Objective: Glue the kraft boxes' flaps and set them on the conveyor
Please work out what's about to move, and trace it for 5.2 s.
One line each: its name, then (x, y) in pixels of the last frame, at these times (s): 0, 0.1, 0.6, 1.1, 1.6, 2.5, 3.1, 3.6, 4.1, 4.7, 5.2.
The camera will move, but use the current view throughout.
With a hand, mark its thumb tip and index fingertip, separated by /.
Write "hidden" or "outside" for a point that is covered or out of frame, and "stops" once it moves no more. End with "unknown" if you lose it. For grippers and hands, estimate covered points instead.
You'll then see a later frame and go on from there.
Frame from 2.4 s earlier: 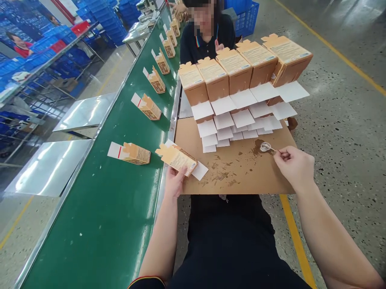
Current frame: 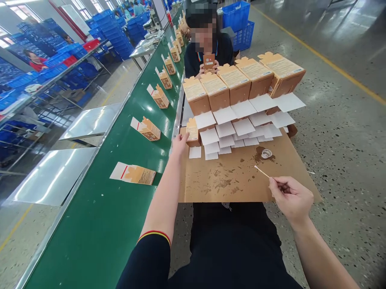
wooden glue swab: (263, 173) (265, 171) (276, 158) (219, 188) (221, 178) (238, 177) (269, 168) (273, 158) (260, 161) (213, 189) (228, 180)
kraft box: (192, 132) (193, 132) (184, 170) (190, 170) (193, 172) (129, 181) (154, 122) stops
kraft box: hidden hidden (189, 138) (189, 138) (189, 138) (189, 138) (189, 138) (188, 166) (188, 165) (189, 166) (197, 174)
right hand: (270, 178)/(269, 183) (273, 177)/(272, 181) (273, 156)/(280, 165) (226, 190)/(226, 197) (228, 182)/(228, 189) (246, 181)/(246, 189) (276, 175)/(276, 180) (275, 160)/(279, 168) (262, 167)/(261, 173) (218, 190)/(221, 198) (235, 185)/(235, 192)

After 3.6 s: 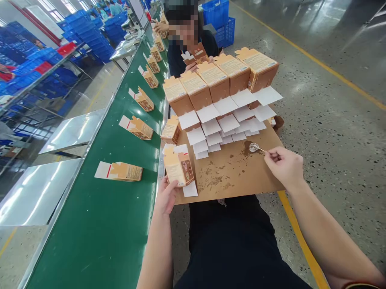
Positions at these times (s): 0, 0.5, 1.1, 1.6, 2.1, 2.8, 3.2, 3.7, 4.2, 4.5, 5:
wooden glue swab: (261, 150) (249, 155) (207, 187) (221, 177) (232, 175) (255, 165) (259, 165) (260, 150) (226, 171) (208, 189) (223, 178)
kraft box: (179, 167) (178, 167) (178, 167) (187, 174) (143, 183) (119, 171) stops
kraft box: (171, 129) (171, 129) (171, 129) (171, 129) (171, 129) (171, 129) (172, 124) (156, 155) (173, 171) (176, 171) (189, 178)
left hand: (176, 177)/(174, 172) (191, 177)/(181, 167) (194, 177)/(184, 169) (198, 184)/(185, 175) (164, 181)/(148, 179) (154, 131)/(154, 132) (178, 127)/(176, 130) (162, 163)/(159, 150) (188, 177)/(179, 169) (191, 178)/(181, 171) (201, 185)/(184, 177)
right hand: (263, 152)/(268, 159) (251, 161)/(251, 166) (212, 188)/(215, 195) (228, 180)/(229, 187) (238, 178)/(239, 184) (262, 170)/(262, 175) (266, 170)/(265, 175) (259, 151)/(264, 158) (234, 176)/(233, 179) (212, 191)/(215, 198) (229, 182)/(230, 188)

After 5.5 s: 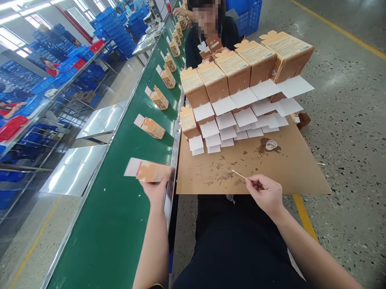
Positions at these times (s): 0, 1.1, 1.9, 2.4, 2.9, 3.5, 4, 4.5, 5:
wooden glue swab: (240, 175) (279, 149) (216, 188) (229, 177) (240, 177) (276, 160) (276, 150) (254, 162) (223, 183)
kraft box: (154, 172) (158, 115) stops
kraft box: (189, 122) hidden (189, 164) (197, 172) (176, 173) (152, 124) stops
kraft box: hidden hidden (186, 123) (186, 123) (186, 123) (186, 123) (180, 123) (189, 164) (189, 164)
right hand: (246, 179)/(246, 185) (279, 150)/(284, 158) (221, 189)/(223, 197) (236, 181)/(237, 189) (247, 181)/(248, 189) (284, 165)/(283, 171) (276, 152)/(281, 158) (260, 169)/(259, 174) (229, 185)/(230, 193)

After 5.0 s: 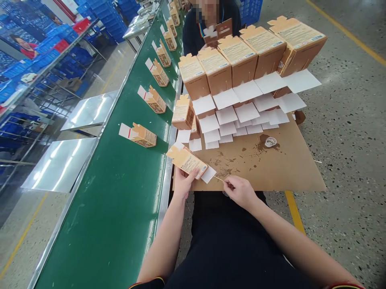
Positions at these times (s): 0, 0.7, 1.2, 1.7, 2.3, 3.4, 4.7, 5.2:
wooden glue swab: (220, 179) (245, 171) (268, 163) (282, 153) (278, 145) (236, 172) (268, 162) (277, 160)
kraft box: (188, 161) (177, 169) (152, 100) stops
kraft box: (183, 113) (183, 113) (183, 113) (180, 115) (183, 167) (200, 169) (146, 119) (146, 119)
kraft box: hidden hidden hidden hidden (179, 119) (179, 119) (176, 126) (155, 152)
left hand: (199, 168)/(190, 161) (187, 173)/(167, 167) (147, 176)/(132, 181) (178, 119)/(178, 123) (191, 175)/(184, 163) (210, 179)/(194, 172) (173, 121)/(169, 124) (154, 157)/(157, 148)
right hand: (226, 181)/(227, 189) (253, 176)/(251, 182) (273, 168)/(272, 172) (288, 159)/(287, 164) (277, 145)/(284, 154) (243, 176)/(243, 184) (275, 168)/(274, 172) (285, 165)/(283, 170)

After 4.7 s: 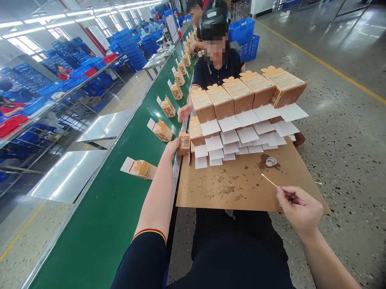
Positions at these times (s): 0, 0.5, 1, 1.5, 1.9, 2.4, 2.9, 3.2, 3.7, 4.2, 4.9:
wooden glue swab: (270, 181) (279, 179) (279, 166) (216, 197) (220, 189) (237, 186) (239, 182) (256, 181) (262, 177) (286, 173) (267, 169)
kraft box: (183, 144) (171, 167) (197, 179) (197, 175) (195, 175) (206, 180) (140, 186) (146, 172) stops
kraft box: hidden hidden hidden hidden hidden (188, 123) (188, 123) (188, 123) (188, 124) (171, 152) (193, 175)
left hand: (180, 138)/(176, 141) (161, 171)/(164, 163) (182, 188)/(183, 176) (199, 181)/(186, 173) (202, 182)/(188, 175) (210, 188)/(193, 185) (148, 179)/(128, 185) (149, 190)/(128, 197) (180, 118)/(180, 123) (172, 159)/(172, 150) (201, 185)/(188, 175)
right hand: (277, 187)/(277, 192) (287, 185)/(286, 190) (277, 164)/(284, 173) (223, 201)/(224, 209) (226, 193)/(227, 201) (245, 191)/(244, 198) (246, 186)/(246, 196) (264, 186)/(262, 193) (270, 183)/(268, 191) (293, 179)/(291, 185) (271, 176)/(270, 181)

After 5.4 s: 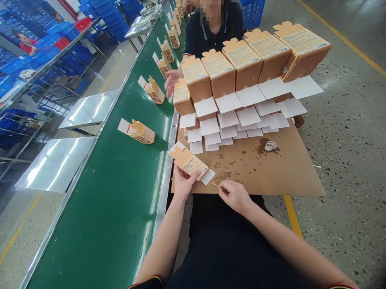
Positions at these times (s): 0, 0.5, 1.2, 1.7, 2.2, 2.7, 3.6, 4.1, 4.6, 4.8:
wooden glue swab: (215, 185) (233, 174) (247, 166) (273, 158) (283, 157) (274, 152) (213, 186) (231, 174) (244, 170) (251, 166)
kraft box: (190, 162) (199, 172) (132, 168) (127, 156) stops
kraft box: (183, 96) (183, 96) (183, 96) (183, 96) (165, 99) (185, 165) (188, 163) (197, 173) (138, 166) (139, 162)
left hand: (199, 171)/(185, 162) (210, 179)/(196, 171) (150, 169)/(132, 169) (157, 109)/(161, 113) (164, 106)/(166, 106) (192, 174)/(183, 160) (198, 172)/(188, 161) (207, 181)/(191, 169) (159, 167)/(136, 164) (152, 169)/(131, 172)
right hand: (221, 186)/(223, 195) (241, 179)/(240, 186) (255, 171)/(253, 177) (282, 165)/(276, 171) (293, 164)/(288, 168) (275, 153)/(277, 159) (218, 190)/(219, 197) (238, 179)/(236, 185) (250, 174)/(250, 181) (259, 171)/(258, 177)

